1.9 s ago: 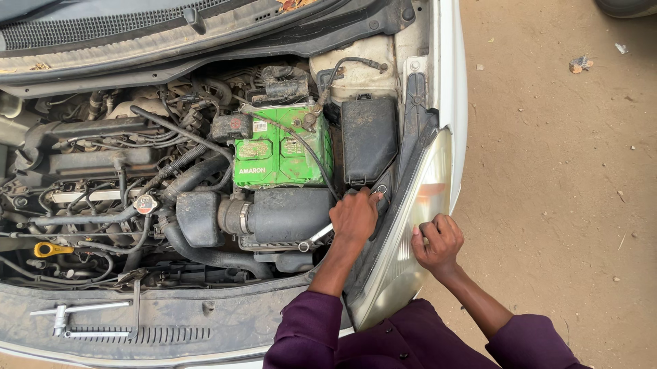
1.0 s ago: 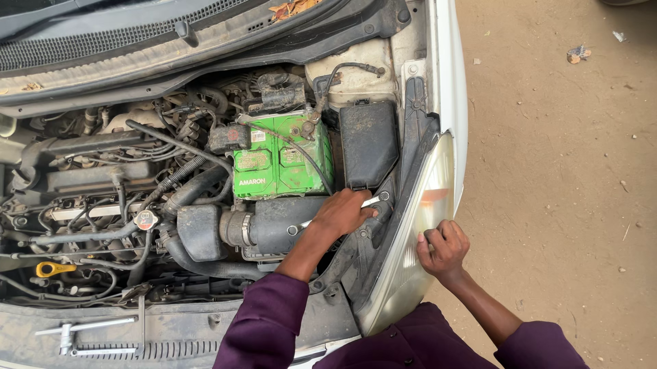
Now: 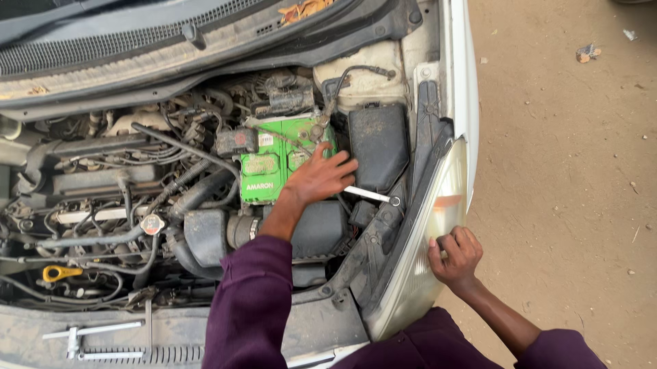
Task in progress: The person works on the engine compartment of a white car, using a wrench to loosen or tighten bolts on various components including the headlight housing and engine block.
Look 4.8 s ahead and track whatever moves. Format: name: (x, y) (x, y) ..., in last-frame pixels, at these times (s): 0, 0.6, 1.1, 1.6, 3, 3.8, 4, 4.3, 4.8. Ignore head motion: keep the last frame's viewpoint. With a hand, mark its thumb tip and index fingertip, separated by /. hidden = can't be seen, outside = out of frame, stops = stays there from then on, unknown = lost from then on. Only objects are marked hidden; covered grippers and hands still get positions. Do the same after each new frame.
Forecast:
long silver ring wrench: (349, 190) (350, 193) (350, 169) (358, 233) (362, 236) (360, 239) (361, 236) (357, 236) (346, 211)
left hand: (340, 181)/(343, 181) (340, 191)/(345, 188) (361, 173)/(350, 169) (367, 227)/(358, 230) (372, 235)/(363, 242) (319, 252)/(336, 252) (310, 254)/(325, 260) (306, 246)/(319, 265) (299, 191)/(300, 211)

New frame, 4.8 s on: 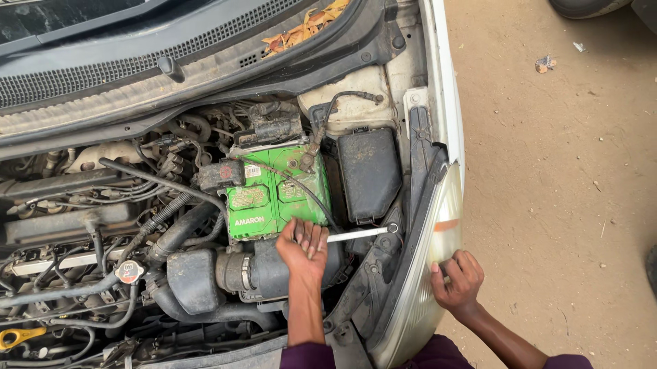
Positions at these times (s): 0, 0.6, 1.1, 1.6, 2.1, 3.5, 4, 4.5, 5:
long silver ring wrench: (344, 236) (337, 241) (336, 244) (333, 238) (335, 232) (334, 216) (335, 231) (338, 230) (325, 227)
left hand: (292, 216)/(294, 238) (268, 227)/(282, 233) (271, 224)/(278, 219) (274, 217)/(282, 214) (285, 199)/(292, 195) (289, 176)/(301, 185) (312, 227)/(308, 226) (339, 232)/(327, 231) (322, 233)/(314, 232)
right hand: (436, 263)/(448, 274) (431, 274)/(442, 283) (430, 272)/(439, 278) (430, 268)/(439, 277) (435, 281)/(443, 289) (428, 270)/(435, 276) stops

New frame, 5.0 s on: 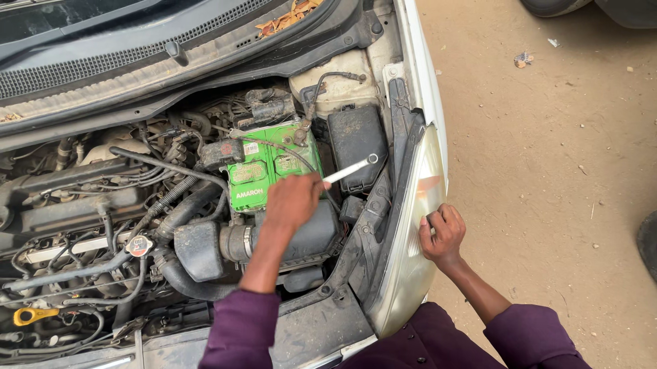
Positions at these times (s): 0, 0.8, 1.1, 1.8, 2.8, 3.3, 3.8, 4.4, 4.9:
long silver ring wrench: (330, 179) (358, 220) (360, 222) (352, 224) (354, 223) (352, 221) (348, 222) (344, 223) (345, 175)
left hand: (328, 183)/(320, 186) (356, 222)/(349, 229) (360, 226)/(352, 234) (352, 239)/(348, 249) (303, 235)/(317, 256) (296, 232)/(313, 250) (299, 232)/(314, 241) (340, 234)/(331, 236) (339, 186)/(330, 193)

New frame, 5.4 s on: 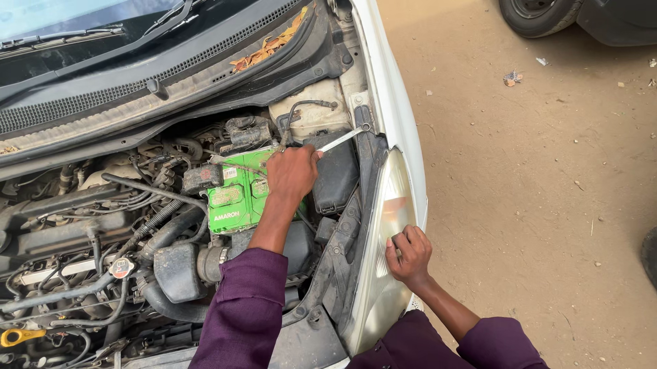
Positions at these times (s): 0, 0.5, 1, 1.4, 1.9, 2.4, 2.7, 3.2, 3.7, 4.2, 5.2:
long silver ring wrench: (322, 150) (320, 133) (318, 126) (310, 128) (235, 222) (229, 264) (223, 280) (212, 305) (191, 329) (207, 356) (118, 361)
left hand: (319, 152)/(310, 159) (313, 144)/(307, 152) (315, 130)/(306, 138) (303, 140)/(300, 148) (238, 243)/(254, 250) (241, 275)/(256, 276) (238, 292)/(247, 292) (228, 319)/(233, 315) (207, 336)/(217, 331) outside/(230, 365) outside
right hand: (390, 241)/(398, 246) (389, 242)/(396, 247) (387, 244)/(395, 249) (390, 244)/(398, 250) (392, 238)/(400, 244) (395, 237)/(402, 241) (397, 230)/(406, 234) (396, 276)/(401, 277) (389, 308)/(390, 309) (238, 362)/(238, 357) (118, 360)/(133, 356)

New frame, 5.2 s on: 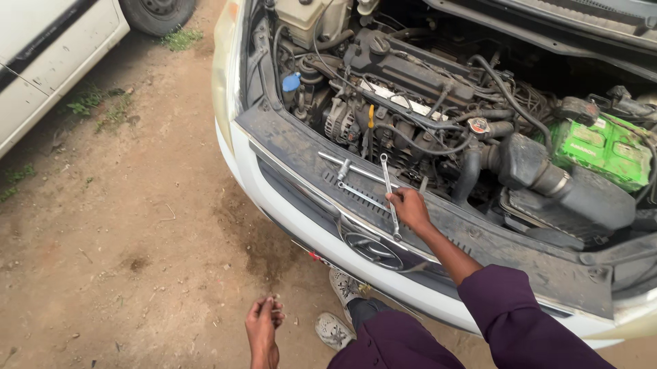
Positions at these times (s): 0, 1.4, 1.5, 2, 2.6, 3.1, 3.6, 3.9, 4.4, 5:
long silver ring wrench: (390, 197) (381, 180) (378, 182) (376, 190) (381, 190) (368, 192) (370, 196) stops
short silver ring wrench: (366, 198) (366, 198) (366, 198) (366, 198) (366, 198) (366, 198) (366, 198) (350, 187) (352, 187) (363, 152)
left hand: (270, 300)/(274, 299) (206, 199)/(209, 204) (203, 191)/(206, 195) (205, 177)/(208, 182) (203, 142)/(206, 146) (244, 148)/(249, 153) (248, 144)/(252, 150) (248, 144)/(252, 149) (248, 145)/(252, 151) (256, 137)/(260, 144)
right hand: (387, 196)/(390, 202) (372, 181)/(383, 178) (371, 184)/(382, 180) (370, 189)/(379, 189) (377, 183)/(382, 183) (362, 188)/(366, 188) (364, 195)/(372, 189) (344, 202)/(357, 196) (346, 197)/(357, 196) (369, 160)/(368, 167)

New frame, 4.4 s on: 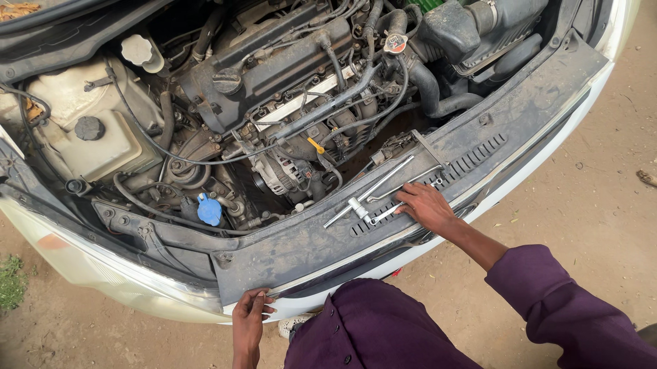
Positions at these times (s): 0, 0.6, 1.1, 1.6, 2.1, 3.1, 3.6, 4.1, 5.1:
short silver ring wrench: (406, 202) (401, 168) (335, 168) (335, 160) (334, 159) (334, 163) (337, 165) (340, 161) (344, 157)
left hand: (261, 294)/(269, 290) (263, 282)/(270, 278) (320, 194)/(324, 199) (315, 192)/(317, 198) (308, 197)/(305, 200) (311, 203)/(306, 207) (314, 207)/(314, 205) (314, 201)/(317, 201) (323, 201)/(323, 197)
right hand: (397, 212)/(400, 199) (392, 168)/(396, 172) (339, 159)/(335, 164) (337, 157)/(331, 163) (334, 160)/(327, 168) (332, 172)/(328, 175) (333, 176)/(334, 180) (330, 181)/(341, 179) (336, 179)/(345, 175)

